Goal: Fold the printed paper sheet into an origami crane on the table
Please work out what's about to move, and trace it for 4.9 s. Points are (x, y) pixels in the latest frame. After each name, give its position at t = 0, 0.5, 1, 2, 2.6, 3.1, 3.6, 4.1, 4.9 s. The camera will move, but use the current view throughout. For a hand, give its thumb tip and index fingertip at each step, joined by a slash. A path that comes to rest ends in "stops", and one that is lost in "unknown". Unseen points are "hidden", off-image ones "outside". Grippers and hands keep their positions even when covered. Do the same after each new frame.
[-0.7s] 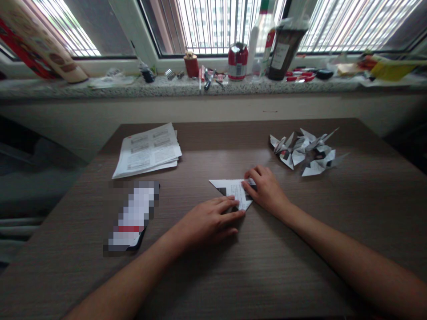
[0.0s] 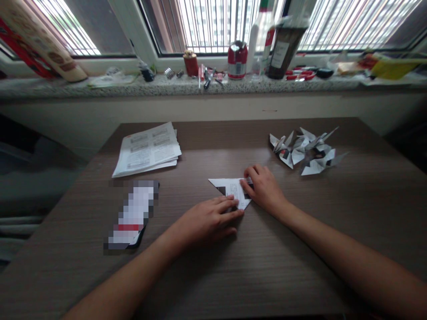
left hand: (234, 232)/(244, 215) (236, 228)/(245, 215) (237, 229)/(246, 211) (236, 229)/(246, 212) (236, 229)/(246, 211) (235, 229)/(247, 210) (233, 224)/(245, 214) (234, 227)/(248, 209) (235, 230)/(248, 207)
right hand: (243, 180)/(245, 179) (243, 180)/(245, 179) (242, 180)/(245, 179) (242, 179)/(245, 177) (241, 180)/(245, 177) (247, 195)/(239, 186) (249, 204)/(239, 195) (249, 204)/(240, 196) (259, 224)/(245, 206)

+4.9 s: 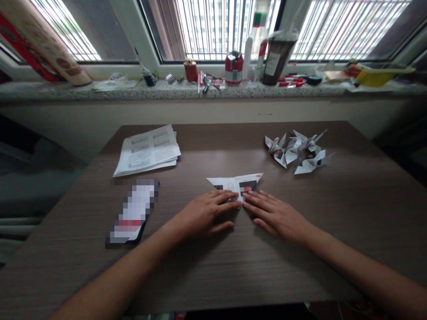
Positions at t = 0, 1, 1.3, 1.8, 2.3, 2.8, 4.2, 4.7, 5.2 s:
left hand: (232, 225)/(244, 204) (232, 226)/(243, 205) (232, 226)/(243, 206) (232, 226)/(242, 206) (235, 230)/(245, 207) (237, 232)/(247, 207) stops
right hand: (255, 220)/(241, 203) (254, 221)/(241, 202) (259, 216)/(245, 199) (267, 194)/(257, 178) (268, 194)/(262, 173) (257, 210)/(243, 195) (258, 224)/(245, 198) (261, 196)/(251, 177) (259, 191)/(252, 171)

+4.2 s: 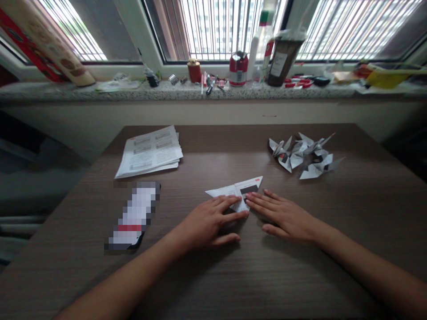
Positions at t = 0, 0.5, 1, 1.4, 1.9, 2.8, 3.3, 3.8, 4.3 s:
right hand: (262, 230)/(248, 203) (264, 201)/(255, 182) (262, 196)/(256, 175) (263, 193)/(262, 169) (262, 238)/(244, 208) (259, 199)/(253, 177) unknown

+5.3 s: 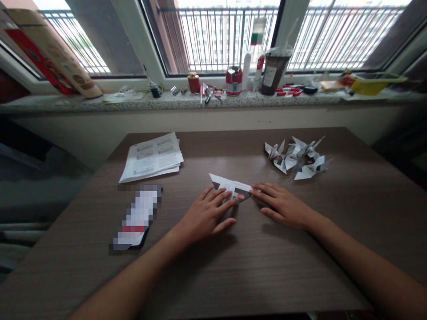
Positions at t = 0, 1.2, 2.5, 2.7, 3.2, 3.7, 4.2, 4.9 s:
folded printed paper sheet: (233, 189) (236, 192) (240, 194) (240, 194) (241, 195) (240, 195) (242, 195) (241, 186)
left hand: (235, 222)/(240, 200) (238, 220)/(243, 199) (234, 215)/(239, 203) (235, 213)/(241, 196) (238, 211)/(240, 199) (238, 210)/(241, 199) (237, 206)/(240, 200) (230, 194)/(233, 191)
right hand: (261, 211)/(250, 192) (254, 214)/(242, 199) (257, 208)/(246, 199) (256, 208)/(247, 202) (255, 207)/(247, 202) (254, 207)/(251, 205) (255, 201)/(252, 200) (260, 201)/(252, 185)

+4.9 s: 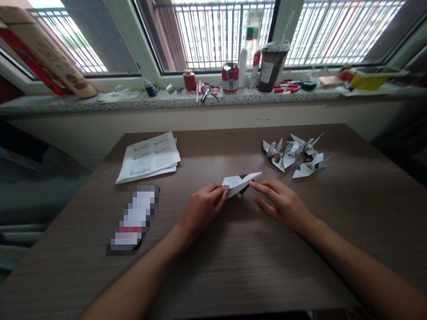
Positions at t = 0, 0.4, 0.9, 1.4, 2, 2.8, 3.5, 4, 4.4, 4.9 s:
folded printed paper sheet: (238, 185) (240, 185) (243, 184) (240, 188) (237, 191) (238, 195) (237, 200) stops
left hand: (227, 193)/(230, 190) (230, 195)/(235, 192) (233, 193)/(236, 196) (229, 194)/(236, 193) (227, 195)/(233, 193) (229, 198)/(236, 196) (227, 200)/(233, 197) (225, 198)/(230, 195) stops
right hand: (257, 200)/(248, 184) (245, 209)/(237, 194) (245, 201)/(237, 193) (248, 200)/(240, 196) (248, 201)/(242, 198) (248, 201)/(235, 192) (250, 201)/(242, 197) (252, 200)/(243, 195) stops

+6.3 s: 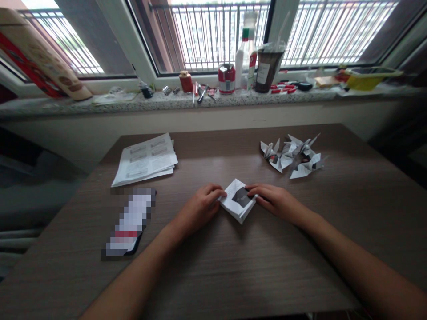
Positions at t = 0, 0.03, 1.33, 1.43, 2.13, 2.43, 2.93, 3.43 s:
folded printed paper sheet: (238, 200) (238, 200) (242, 200) (242, 201) (245, 200) (246, 199) (243, 188) (244, 188)
left hand: (217, 202)/(228, 197) (216, 202)/(228, 197) (239, 219)/(245, 203) (236, 216)/(242, 201) (236, 220)/(244, 202) (236, 217)/(241, 199) stops
right hand: (257, 199)/(247, 197) (257, 199)/(247, 197) (245, 204)/(236, 186) (244, 205)/(235, 187) (243, 207)/(243, 179) (247, 198)/(247, 174) (241, 204)/(235, 182) (242, 203)/(235, 183)

